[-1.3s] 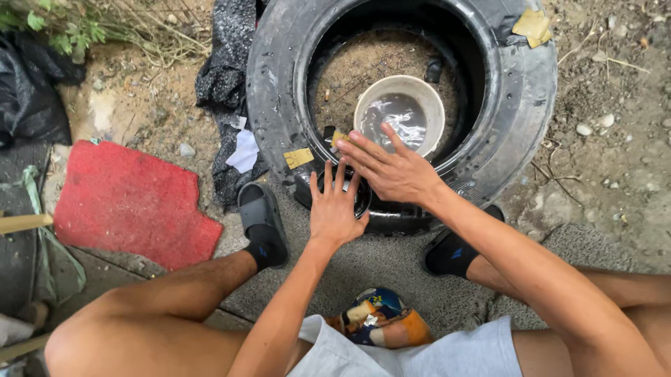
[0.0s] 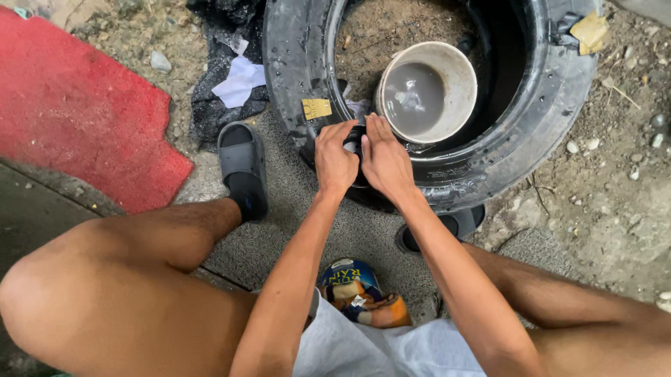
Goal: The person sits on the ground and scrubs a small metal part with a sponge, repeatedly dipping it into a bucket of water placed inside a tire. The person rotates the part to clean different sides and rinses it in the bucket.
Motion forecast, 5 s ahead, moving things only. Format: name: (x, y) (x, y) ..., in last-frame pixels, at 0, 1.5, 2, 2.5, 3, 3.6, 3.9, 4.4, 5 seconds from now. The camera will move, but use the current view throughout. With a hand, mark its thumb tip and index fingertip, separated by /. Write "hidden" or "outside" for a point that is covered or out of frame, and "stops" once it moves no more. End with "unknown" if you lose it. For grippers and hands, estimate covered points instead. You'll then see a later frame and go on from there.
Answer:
round black metal part: (355, 150) (375, 180) stops
small yellow scrubbing pad: hidden (394, 192) (393, 185) (411, 185) (417, 187) (424, 191) (416, 168) (425, 175) hidden
left hand: (344, 147)/(355, 121) (388, 157)/(369, 142) (390, 155)/(373, 146) (386, 152)/(375, 148) (389, 155)/(378, 150) (391, 155)/(379, 146) (377, 156)/(381, 146) (381, 158)/(381, 149) (376, 161)/(382, 141)
right hand: (366, 139)/(373, 116) (392, 191)/(397, 183) (394, 181)/(394, 185) (410, 175)/(410, 175) (393, 186)/(402, 194) (415, 181)/(420, 184) (399, 163)/(403, 162) (418, 167)/(418, 167) (394, 154)/(401, 158)

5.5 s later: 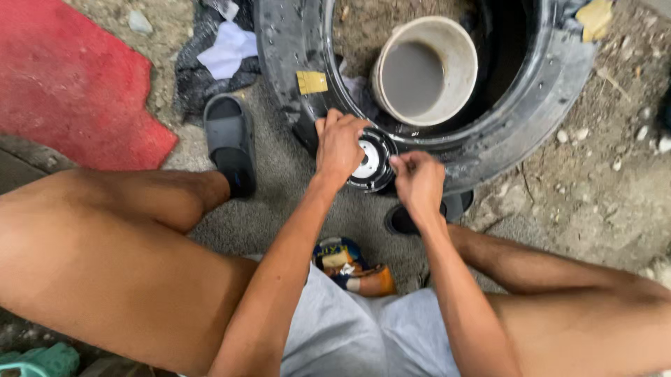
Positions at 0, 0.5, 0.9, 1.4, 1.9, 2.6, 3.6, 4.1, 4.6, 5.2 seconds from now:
round black metal part: (370, 160) (370, 161) (370, 159) (371, 159) (373, 156) (390, 105) (402, 93) (408, 87) (367, 120) (347, 145)
small yellow scrubbing pad: hidden hidden hidden (421, 154) (426, 136) hidden hidden hidden hidden (373, 125)
left hand: (357, 136)/(369, 123) (357, 144)/(369, 127) (357, 135)/(369, 124) (361, 132)/(372, 126) (379, 184)/(377, 114) (372, 76)/(392, 68) (397, 78)/(381, 88) (421, 57)/(398, 61) (371, 74)/(370, 87) (321, 115)/(321, 134)
right hand: (394, 156)/(400, 159) (388, 139)/(394, 140) (396, 149)/(401, 153) (417, 144)/(419, 140) (406, 131)/(417, 124) (437, 88)/(426, 79) (397, 77)/(407, 81) (439, 61)/(433, 52) (447, 75)/(433, 72) (365, 113)/(365, 111)

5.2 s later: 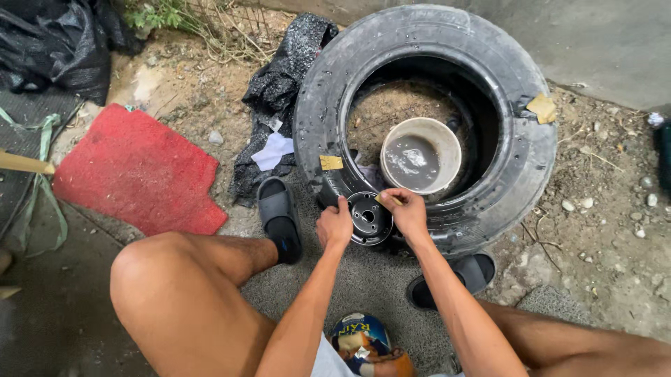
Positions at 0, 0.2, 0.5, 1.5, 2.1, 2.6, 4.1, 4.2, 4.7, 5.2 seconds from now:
round black metal part: (366, 219) (365, 224) (370, 228) (385, 232) (388, 241) (389, 237) (378, 227) (378, 228) (388, 222) (388, 225)
small yellow scrubbing pad: (386, 199) (385, 199) (376, 212) (373, 236) hidden hidden (377, 207) (377, 202) (367, 242) hidden
left hand: (343, 194)/(343, 211) (337, 201)/(341, 219) (338, 210)/(349, 221) (354, 230)/(371, 234) (348, 226)/(363, 232) (348, 223)/(360, 229) (354, 214)/(368, 215) (356, 214)/(371, 216) (357, 214)/(377, 214) (355, 213)/(369, 210)
right hand: (378, 189)/(378, 189) (382, 185)/(381, 187) (371, 204)/(375, 201) (376, 224)/(381, 220) (360, 215)/(369, 207) (364, 214)/(378, 203) (372, 215)/(377, 202) (373, 211)/(375, 202) (369, 253)/(365, 238) (433, 218)/(435, 217)

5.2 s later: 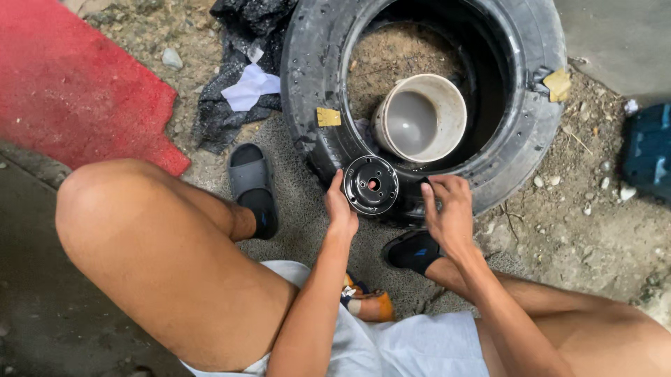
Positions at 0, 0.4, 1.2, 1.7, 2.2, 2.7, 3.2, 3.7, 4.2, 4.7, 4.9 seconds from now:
round black metal part: (371, 185) (359, 186) (386, 138) (391, 110) (397, 108) (404, 105) (376, 156) (375, 182) (375, 186) (388, 187) (384, 187)
small yellow scrubbing pad: hidden hidden (400, 133) (403, 126) (406, 118) (410, 111) (412, 129) (398, 152) (383, 176) (370, 193) (374, 180)
left hand: (338, 170)/(352, 167) (325, 174)/(339, 186) (399, 131)/(393, 105) (392, 82)/(401, 92) (384, 110)/(378, 101) (412, 116)/(399, 88) (370, 200)/(379, 178) (374, 187)/(369, 152) (367, 190)/(359, 162) (371, 195)/(364, 168) (374, 197)/(365, 168)
right hand: (424, 187)/(425, 185) (401, 168)/(404, 163) (414, 122)/(404, 130) (389, 119)/(389, 113) (374, 134)/(372, 131) (416, 111)/(415, 108) (410, 124)/(416, 132) (387, 144)/(387, 140) (378, 199)/(386, 172) (378, 207)/(377, 181) (384, 203)/(384, 180)

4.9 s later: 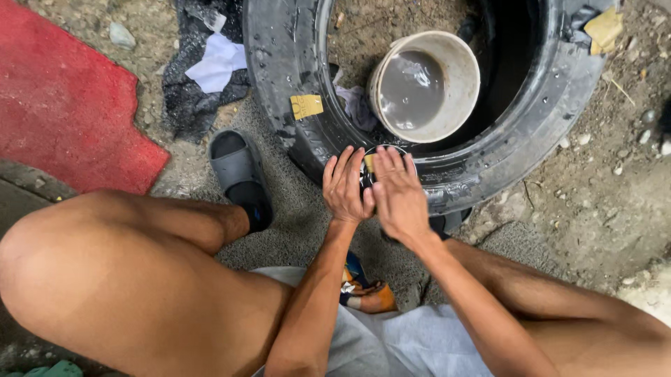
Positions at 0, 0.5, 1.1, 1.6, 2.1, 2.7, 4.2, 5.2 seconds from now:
small yellow scrubbing pad: (370, 163) (384, 189) (399, 192) (407, 184) (397, 180) (405, 185) (401, 187) (414, 185)
left hand: (371, 184)/(360, 148) (372, 183)/(360, 149) (384, 184)/(363, 148) stops
right hand: (382, 190)/(381, 162) (387, 210)/(381, 180) (401, 212)/(393, 195) (393, 182)/(404, 181) (379, 178)/(385, 175) (376, 186)/(378, 180) (397, 183)/(400, 182) (399, 186)/(408, 179)

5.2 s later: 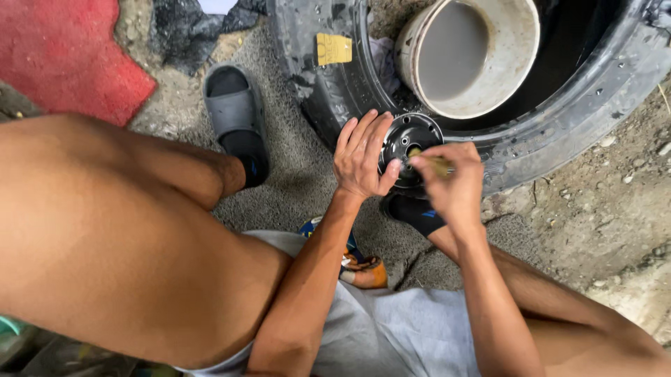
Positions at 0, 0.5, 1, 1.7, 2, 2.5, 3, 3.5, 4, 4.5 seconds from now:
small yellow scrubbing pad: (428, 162) (417, 164) (414, 122) (408, 133) (411, 149) (406, 140) (404, 141) (438, 62) (450, 69) (437, 123)
left hand: (397, 156)/(386, 115) (391, 155)/(387, 115) (387, 153)/(382, 114) (386, 154)/(383, 116) (391, 156)/(385, 114) (399, 156)/(387, 109) (355, 156)/(363, 115) (357, 172)/(368, 136) (358, 168)/(367, 133) (391, 126)/(391, 91)
right hand: (412, 161)/(422, 155) (419, 161)/(427, 162) (409, 132)/(420, 134) (402, 133)/(415, 136) (410, 147)/(420, 146) (409, 132)/(414, 129) (405, 133)/(411, 129) (441, 57)/(446, 39) (437, 57)/(437, 58) (418, 117)/(430, 109)

